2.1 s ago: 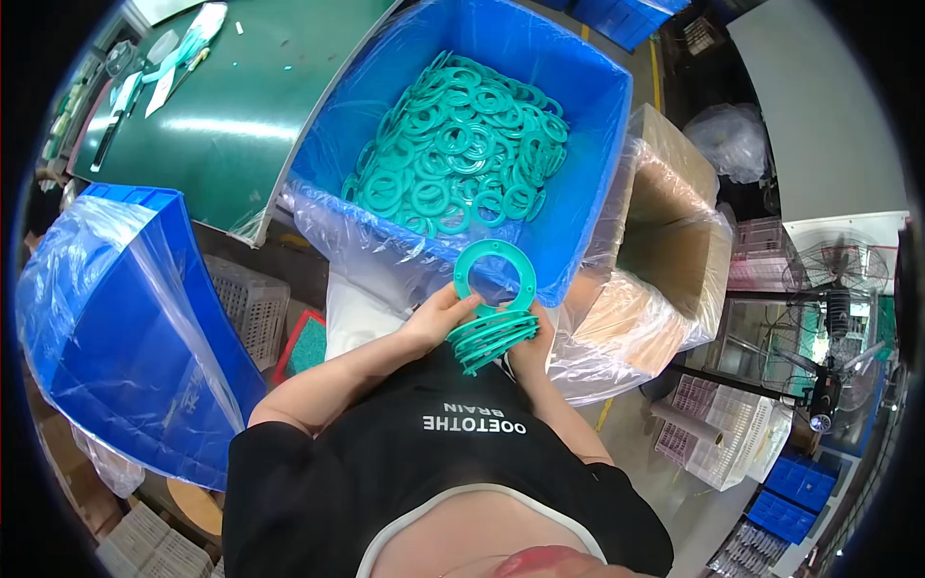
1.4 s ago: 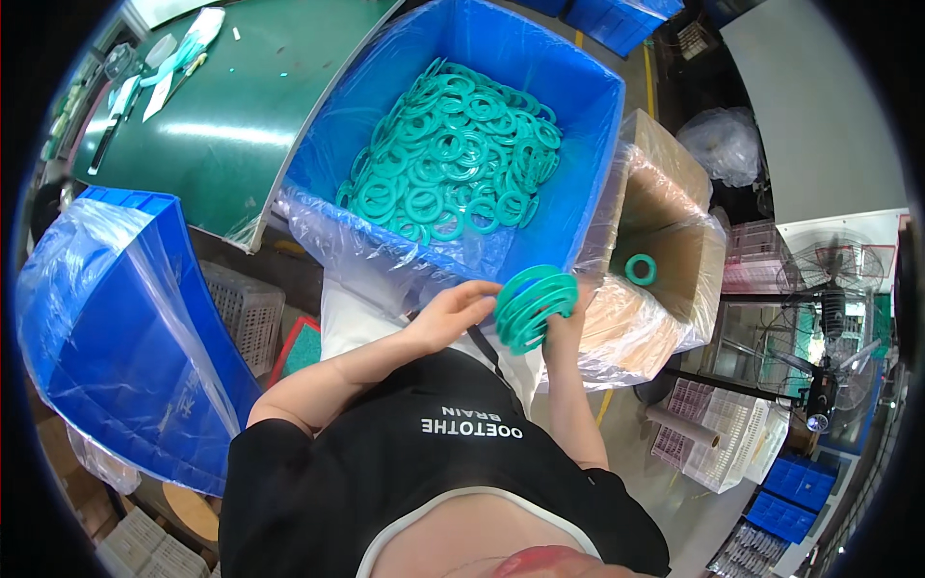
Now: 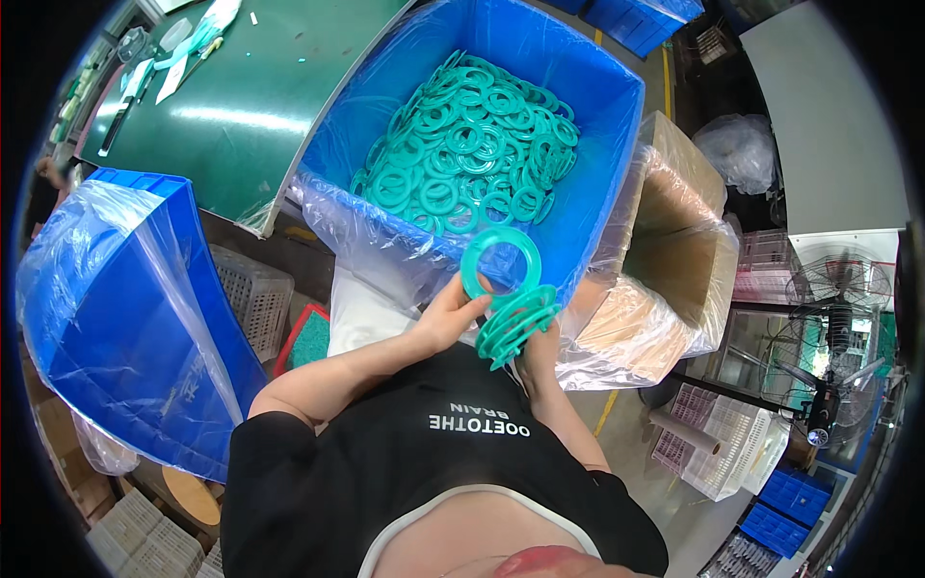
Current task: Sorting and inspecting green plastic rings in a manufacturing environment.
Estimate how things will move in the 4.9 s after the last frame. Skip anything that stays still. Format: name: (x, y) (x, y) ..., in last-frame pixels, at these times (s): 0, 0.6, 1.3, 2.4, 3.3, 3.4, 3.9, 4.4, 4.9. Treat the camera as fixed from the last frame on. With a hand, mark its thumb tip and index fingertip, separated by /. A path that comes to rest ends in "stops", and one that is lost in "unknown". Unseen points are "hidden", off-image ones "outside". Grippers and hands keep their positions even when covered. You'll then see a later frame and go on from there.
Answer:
bunch of green plastic rings: (516, 325) (526, 347) (533, 353) (537, 308) (553, 350) (547, 349) (523, 364) (543, 313) (556, 351)
green plastic ring: (500, 267) (492, 308) (496, 321) hidden hidden hidden hidden hidden hidden
left hand: (488, 295)/(488, 285) (485, 281)/(483, 298) (473, 311)/(473, 291) (503, 309)/(507, 310) (482, 290)/(492, 303) (481, 285)/(489, 300) (464, 253)/(457, 254) (504, 300)/(514, 305) (486, 272)/(502, 286)
right hand: (521, 313)/(520, 305) (522, 323)/(522, 318) (525, 330)/(527, 314) (549, 299)/(550, 289) (537, 299)/(535, 308) (533, 301)/(532, 307) (522, 316)/(520, 316) (547, 292)/(546, 288) (539, 299)/(533, 310)

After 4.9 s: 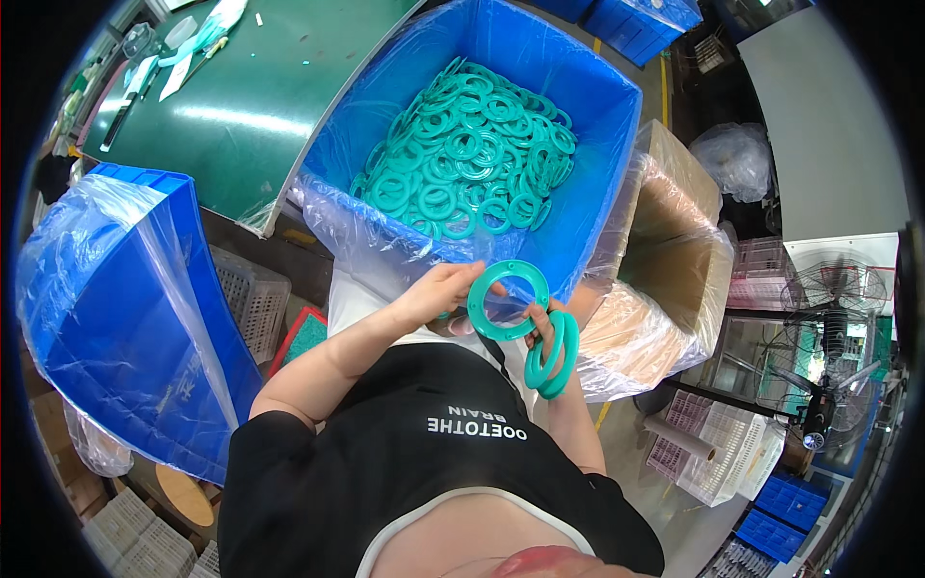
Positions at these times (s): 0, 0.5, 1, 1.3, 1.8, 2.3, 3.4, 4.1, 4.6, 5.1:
bunch of green plastic rings: (552, 354) (540, 354) (552, 358) (600, 351) (532, 314) (573, 334) (545, 354) (530, 367) (577, 344) (555, 350)
green plastic ring: (509, 301) (518, 282) (529, 286) (587, 270) hidden hidden hidden hidden hidden hidden
green plastic ring: hidden hidden hidden hidden hidden (496, 284) (515, 278) (501, 287) (638, 240) hidden
green plastic ring: hidden hidden hidden hidden hidden (550, 277) (531, 289) (520, 304) (554, 286) (525, 296)
left hand: (484, 275)/(500, 290) (491, 301)/(499, 298) (490, 307)/(504, 298) (501, 314)/(521, 305) (515, 321)/(518, 315) (475, 268)/(486, 285) (479, 273)/(492, 292) (471, 259)/(461, 263) (485, 270)/(495, 280) (496, 287)/(503, 299)
right hand: (536, 303)/(530, 314) (537, 300)/(527, 307) (544, 303)/(539, 309) (595, 296)/(582, 297) (536, 302)/(532, 288) (571, 287)/(558, 283) (530, 296)/(524, 303) (516, 310)/(508, 318) (590, 289)/(570, 293) (560, 293)/(539, 306)

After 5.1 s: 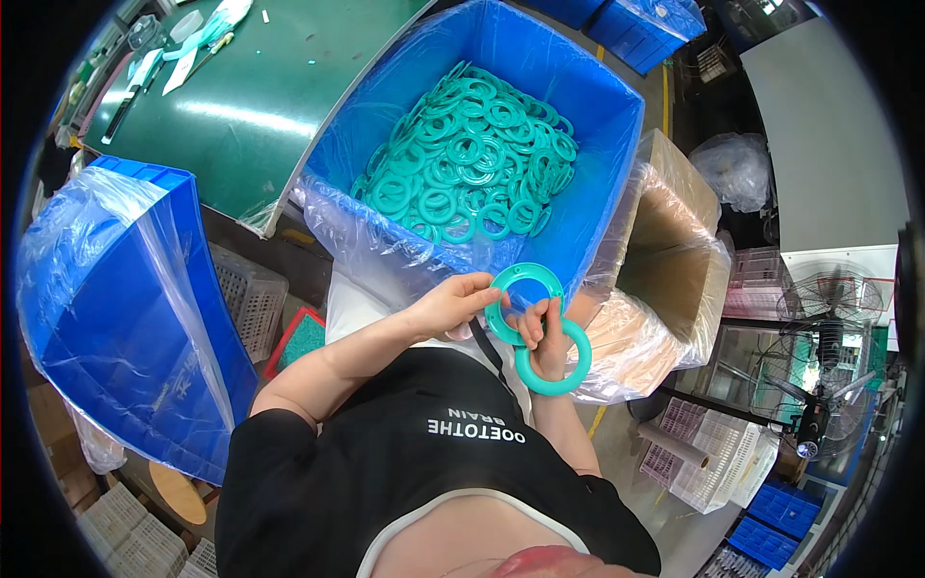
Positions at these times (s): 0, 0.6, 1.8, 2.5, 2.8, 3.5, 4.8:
bunch of green plastic rings: (554, 357) (574, 356) (503, 308) (518, 284) (516, 287) hidden hidden
green plastic ring: (525, 303) (561, 291) hidden hidden hidden hidden hidden
left hand: (497, 294)/(502, 306) (476, 275)/(477, 284) (489, 284)/(499, 301) (487, 282)/(495, 293) (481, 271)/(472, 272) (321, 72)/(312, 95) (329, 90)/(319, 103)
right hand: (559, 300)/(538, 314) (591, 301)/(568, 307) (527, 290)/(519, 296) (508, 306)/(505, 311) (501, 311)/(499, 314) (527, 218)/(521, 219) (426, 259)/(422, 253)

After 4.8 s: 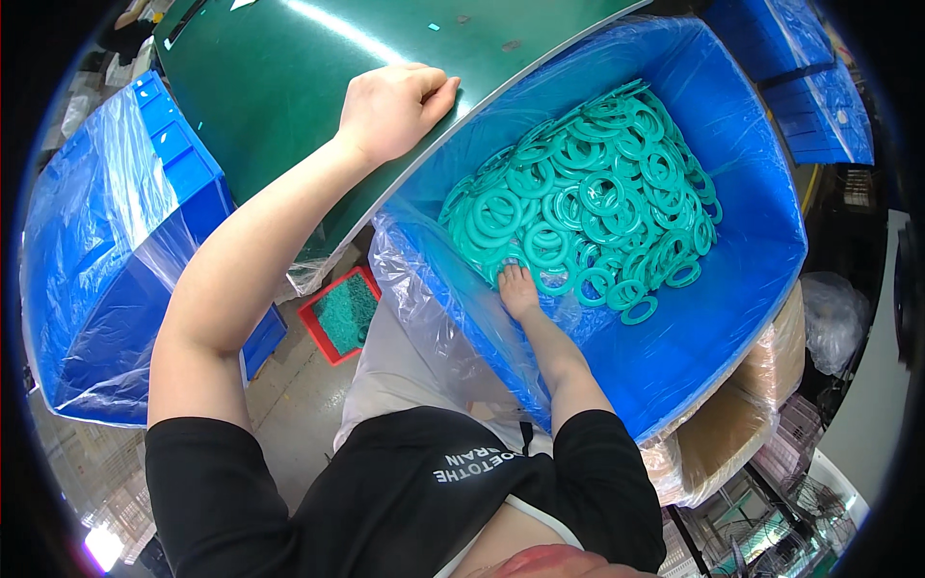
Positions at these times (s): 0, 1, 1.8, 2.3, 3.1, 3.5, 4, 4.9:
bunch of green plastic rings: (502, 266) (522, 269) (488, 223) (504, 225) (491, 251) (491, 255) (499, 254) (629, 360)
right hand: (506, 285)/(504, 275) (499, 285)/(511, 277) (505, 218)/(514, 198) (504, 240)/(513, 217) (497, 249)/(506, 217) (502, 250)/(509, 222) (498, 253)/(510, 224) (603, 356)/(601, 298)

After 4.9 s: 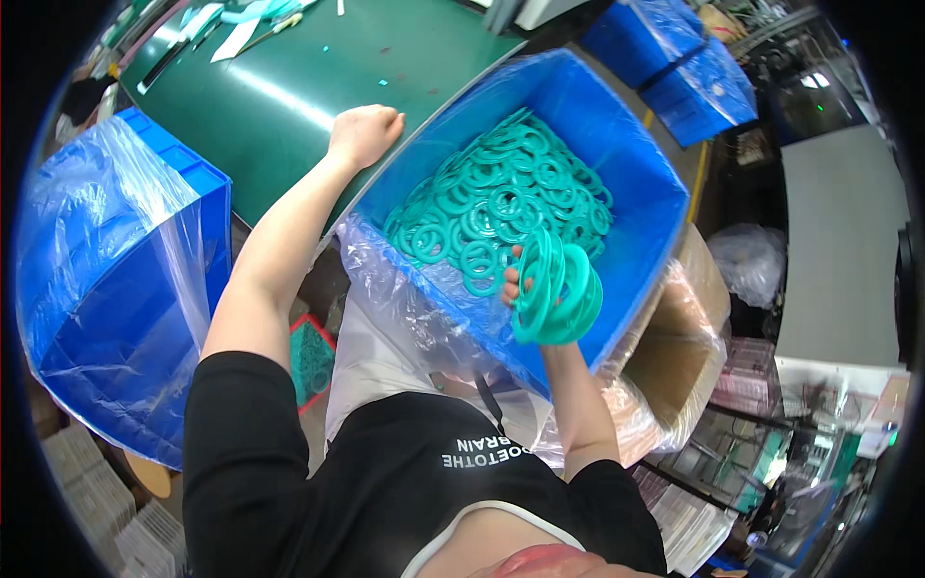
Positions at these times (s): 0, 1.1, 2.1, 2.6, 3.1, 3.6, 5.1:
bunch of green plastic rings: (555, 289) (516, 422) (543, 420) (533, 421) (516, 422) (610, 406) (469, 354)
green plastic ring: hidden hidden (480, 400) (502, 387) (493, 371) (613, 359) hidden
left hand: (403, 117)/(388, 126) (492, 403)/(509, 395) (478, 358)/(457, 389) (477, 383)/(487, 395) (470, 356)/(465, 354) (508, 322)/(507, 335) (447, 294)/(446, 301)
right hand: (534, 286)/(520, 253) (502, 405)/(489, 387) (523, 406)/(511, 394) (515, 401)/(505, 395) (522, 392)/(505, 385) (547, 340)/(529, 335) (485, 348)/(495, 332)

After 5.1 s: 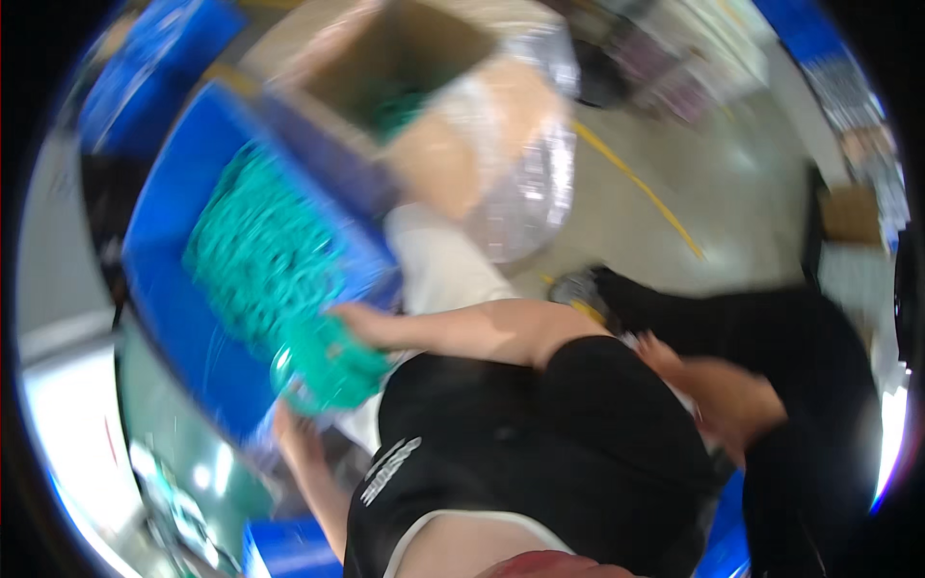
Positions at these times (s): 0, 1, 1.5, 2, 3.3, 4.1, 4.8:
bunch of green plastic rings: (335, 367) (413, 305) (379, 308) (395, 274) (410, 200) (393, 308) (407, 334)
green plastic ring: hidden (333, 313) (342, 178) hidden hidden hidden hidden
green plastic ring: hidden hidden hidden (313, 366) (326, 173) hidden hidden
green plastic ring: hidden hidden hidden hidden hidden (332, 342) (355, 371)
left hand: (278, 398)/(294, 385) (287, 353)/(308, 359) (358, 364)/(366, 346) (305, 391)/(321, 383) (291, 380)/(302, 376) (313, 368)/(324, 365) (327, 375)/(346, 369)
right hand: (326, 354)/(319, 335) (387, 308)/(383, 299) (363, 294)/(360, 299) (365, 281)/(368, 280) (367, 206)/(370, 216) (355, 327)/(358, 330) (369, 344)/(375, 338)

